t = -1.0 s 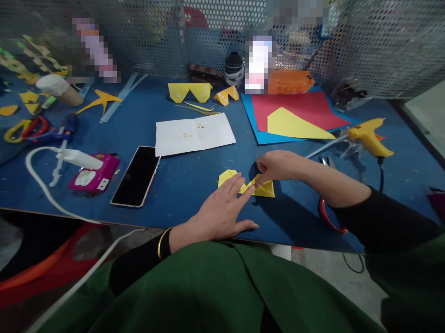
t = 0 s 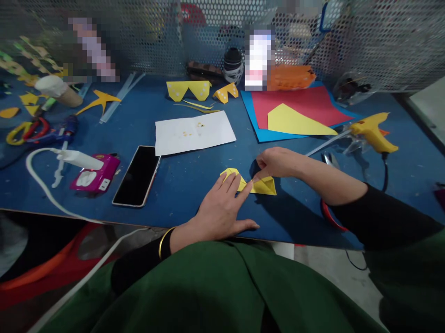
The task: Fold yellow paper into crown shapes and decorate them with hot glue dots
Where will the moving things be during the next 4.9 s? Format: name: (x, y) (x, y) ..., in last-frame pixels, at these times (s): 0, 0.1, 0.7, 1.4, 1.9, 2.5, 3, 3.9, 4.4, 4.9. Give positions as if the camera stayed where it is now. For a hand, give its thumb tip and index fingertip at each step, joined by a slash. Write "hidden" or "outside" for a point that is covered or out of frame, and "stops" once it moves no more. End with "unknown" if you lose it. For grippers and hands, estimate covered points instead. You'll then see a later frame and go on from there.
left hand: (259, 228)/(250, 181) (258, 227)/(249, 175) (258, 222)/(244, 173) (256, 218)/(243, 170) (254, 218)/(245, 178) (254, 221)/(248, 187) stops
right hand: (254, 180)/(264, 173) (255, 178)/(265, 173) (257, 177)/(265, 172) (258, 174)/(265, 170) (259, 174)/(265, 171) (247, 182)/(264, 173) (252, 179)/(264, 172) (264, 172)/(265, 172) (247, 179)/(249, 172) (245, 180)/(249, 171)

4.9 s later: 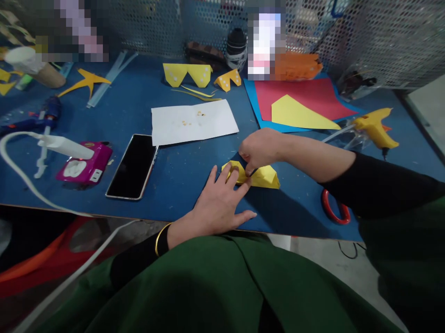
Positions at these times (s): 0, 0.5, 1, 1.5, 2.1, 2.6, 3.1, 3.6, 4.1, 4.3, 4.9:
left hand: (254, 212)/(250, 180) (255, 213)/(249, 182) (255, 212)/(249, 182) (255, 213)/(250, 181) (254, 212)/(250, 181) (255, 213)/(251, 180) (254, 212)/(250, 175) (254, 210)/(247, 164) (246, 192)/(245, 172) (237, 182)/(243, 174) (255, 193)/(258, 176)
right hand: (247, 173)/(251, 164) (242, 165)/(251, 162) (241, 160)/(251, 162) (243, 169)/(250, 162) (235, 160)/(245, 160) (236, 163)/(246, 160) (241, 167)/(246, 161) (243, 168)/(246, 160) (244, 163)/(245, 158) (264, 149)/(260, 147) (267, 182)/(257, 165)

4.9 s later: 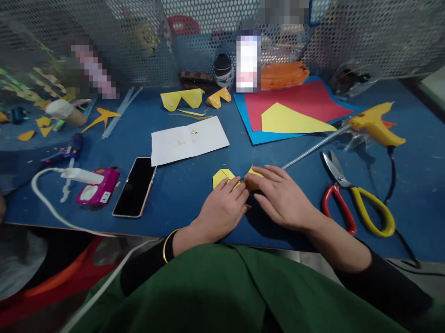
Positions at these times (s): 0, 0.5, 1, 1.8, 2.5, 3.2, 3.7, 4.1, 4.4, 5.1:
left hand: (249, 205)/(251, 188) (247, 207)/(251, 189) (249, 207)/(250, 189) (243, 197)/(249, 189) (228, 202)/(225, 180) (232, 214)/(226, 184) (228, 206)/(234, 187) (231, 209)/(235, 184) (236, 211)/(232, 185) (253, 225)/(247, 190)
right hand: (257, 194)/(247, 177) (248, 197)/(249, 173) (250, 194)/(250, 168) (251, 191)/(243, 170) (256, 207)/(259, 183) (253, 209)/(251, 192) unknown

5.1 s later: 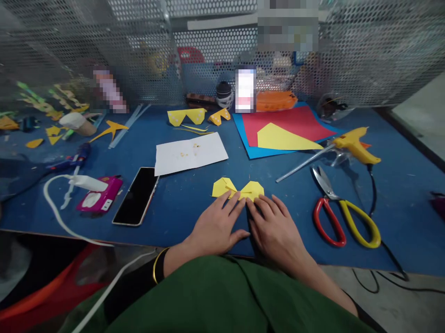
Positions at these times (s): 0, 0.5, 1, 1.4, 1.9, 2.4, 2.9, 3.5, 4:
folded yellow paper glasses: (238, 191) (238, 191) (239, 191) (237, 190) (239, 192) (238, 189) (237, 190) (232, 188) (229, 189)
right hand: (252, 217)/(247, 200) (263, 220)/(259, 199) (258, 220)/(257, 200) (255, 222)/(250, 198) (261, 209)/(260, 190) (245, 208)/(250, 184) (234, 208)/(245, 184) (230, 216)/(233, 188) (223, 215)/(228, 186)

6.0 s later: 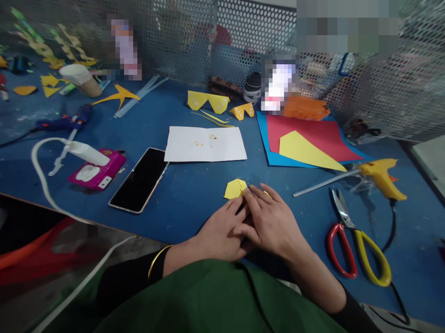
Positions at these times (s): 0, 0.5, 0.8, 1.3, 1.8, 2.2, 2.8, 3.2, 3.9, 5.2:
folded yellow paper glasses: (243, 191) (244, 191) (243, 191) (252, 195) (248, 195) (247, 194) (252, 190) (248, 189) (251, 190) (244, 189)
left hand: (257, 238)/(267, 210) (258, 238)/(268, 209) (258, 238)/(267, 212) (257, 244)/(261, 211) (246, 243)/(255, 212) (250, 245)/(254, 212) (260, 241)/(258, 205) (249, 238)/(255, 208) (258, 237)/(258, 208) (260, 238)/(262, 205)
right hand: (231, 225)/(242, 191) (232, 223)/(242, 190) (231, 222)/(243, 188) (258, 239)/(261, 196) (248, 220)/(257, 193) (254, 212)/(249, 195) (273, 205)/(266, 187) (256, 205)/(254, 189) (250, 208)/(259, 186) (241, 212)/(242, 184)

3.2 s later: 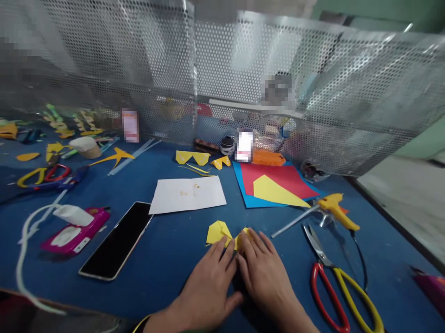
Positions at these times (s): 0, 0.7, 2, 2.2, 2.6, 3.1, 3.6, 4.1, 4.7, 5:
folded yellow paper glasses: (232, 238) (234, 238) (227, 238) (223, 235) (223, 235) (222, 236) (227, 241) (228, 236) (234, 249) (238, 240)
left hand: (238, 300)/(241, 259) (246, 297)/(243, 258) (248, 298)/(246, 254) (248, 303)/(246, 256) (249, 300)/(244, 252) (248, 301)/(245, 257) (220, 250)/(224, 226) (207, 231)/(206, 235) (206, 226)/(207, 213) (213, 231)/(216, 212)
right hand: (240, 255)/(237, 237) (233, 259)/(241, 233) (224, 266)/(225, 232) (222, 258)/(224, 229) (218, 262)/(224, 229) (221, 257)/(221, 231) (256, 259)/(257, 246) (244, 252)/(246, 252) (262, 243)/(259, 249) (259, 232)/(261, 245)

